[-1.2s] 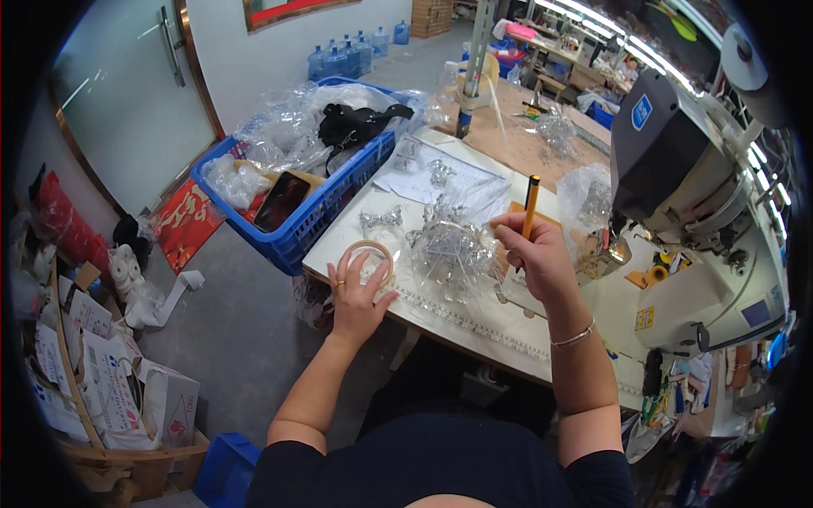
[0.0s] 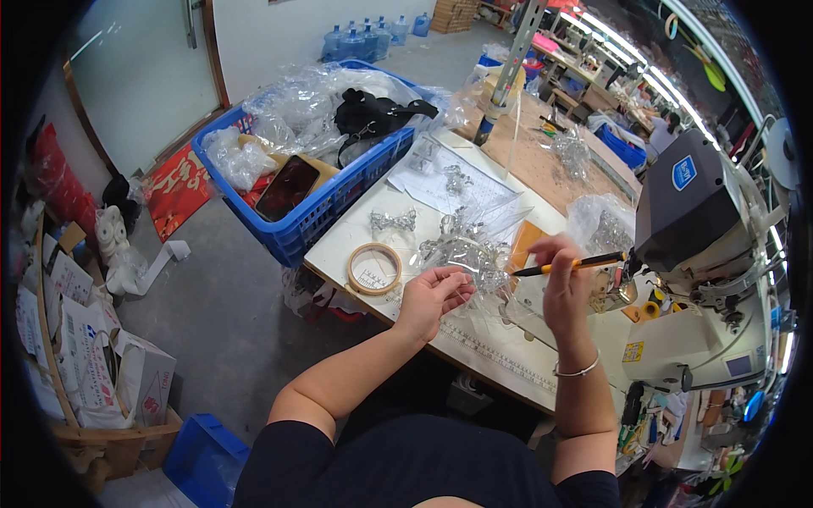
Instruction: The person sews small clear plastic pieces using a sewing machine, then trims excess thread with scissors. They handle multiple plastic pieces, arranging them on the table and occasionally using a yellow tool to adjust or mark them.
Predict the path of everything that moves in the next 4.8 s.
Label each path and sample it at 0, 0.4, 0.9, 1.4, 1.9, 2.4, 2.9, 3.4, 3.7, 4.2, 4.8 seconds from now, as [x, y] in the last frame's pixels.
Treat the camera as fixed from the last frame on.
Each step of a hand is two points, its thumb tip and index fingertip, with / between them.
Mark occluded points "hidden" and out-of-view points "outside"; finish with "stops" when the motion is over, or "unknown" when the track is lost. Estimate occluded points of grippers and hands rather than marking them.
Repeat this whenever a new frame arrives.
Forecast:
yellow and black pen: [572, 264] [514, 299] [504, 306] [507, 306] [581, 360] [587, 404] [589, 399] [613, 367] [609, 349] stops
roll of masking tape: [375, 268] [375, 268] [375, 268] [375, 268] [375, 268] [375, 268] [375, 268] [375, 268] [384, 267] [344, 173] [326, 165]
clear plastic bag of small pieces: [465, 258] [465, 258] [465, 258] [465, 258] [465, 258] [469, 250] [576, 108] [561, 155] stops
left hand: [461, 278]/[461, 271] [461, 285]/[466, 276] [460, 287]/[466, 276] [460, 288]/[465, 274] [436, 284]/[430, 227] [456, 242]/[460, 202] [565, 87]/[538, 81] [491, 236]/[492, 256] [407, 288]/[402, 278] [353, 207]/[348, 199] unknown
right hand: [548, 244]/[531, 252] [475, 286]/[481, 282] [470, 289]/[475, 285] [471, 290]/[478, 287] [554, 328]/[558, 322] [586, 384]/[588, 380] [586, 384]/[587, 380] [613, 358]/[619, 345] [616, 345]/[625, 328] [594, 386]/[602, 380] [605, 398]/[608, 396]

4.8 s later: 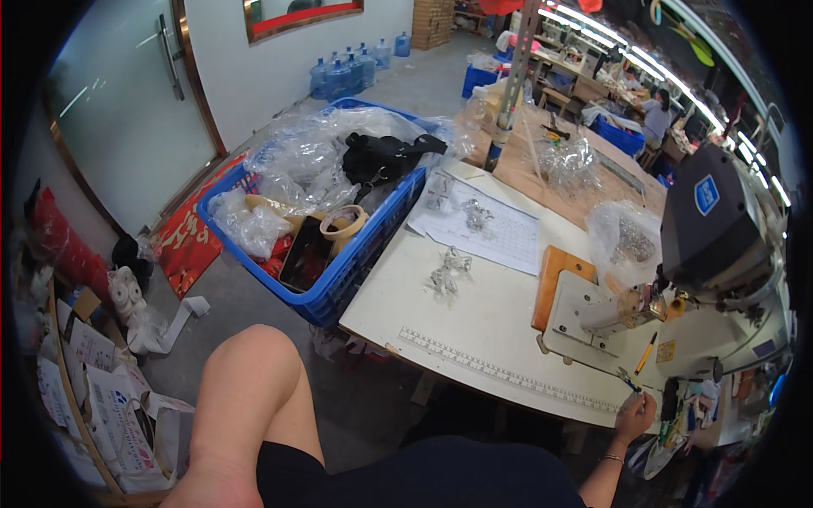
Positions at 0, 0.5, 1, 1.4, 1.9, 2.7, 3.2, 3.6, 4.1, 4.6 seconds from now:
bunch of clear pieces with metal clips: [478, 216] [478, 216] [478, 216] [478, 216] [479, 198] [552, 292] [547, 304] [531, 285] [504, 291] [504, 291]
bunch of clear pieces with metal clips: [448, 272] [448, 272] [448, 272] [448, 272] [448, 272] [448, 272] [448, 272] [448, 272] [420, 235] hidden
right hand: [642, 397]/[645, 394] [643, 400]/[645, 398] [636, 401]/[637, 399] [635, 402]/[637, 399] [637, 403]/[637, 402] [570, 313]/[560, 304] [574, 322]/[566, 316] [560, 320]/[559, 306] [541, 362]/[543, 355] [561, 425]/[563, 429]

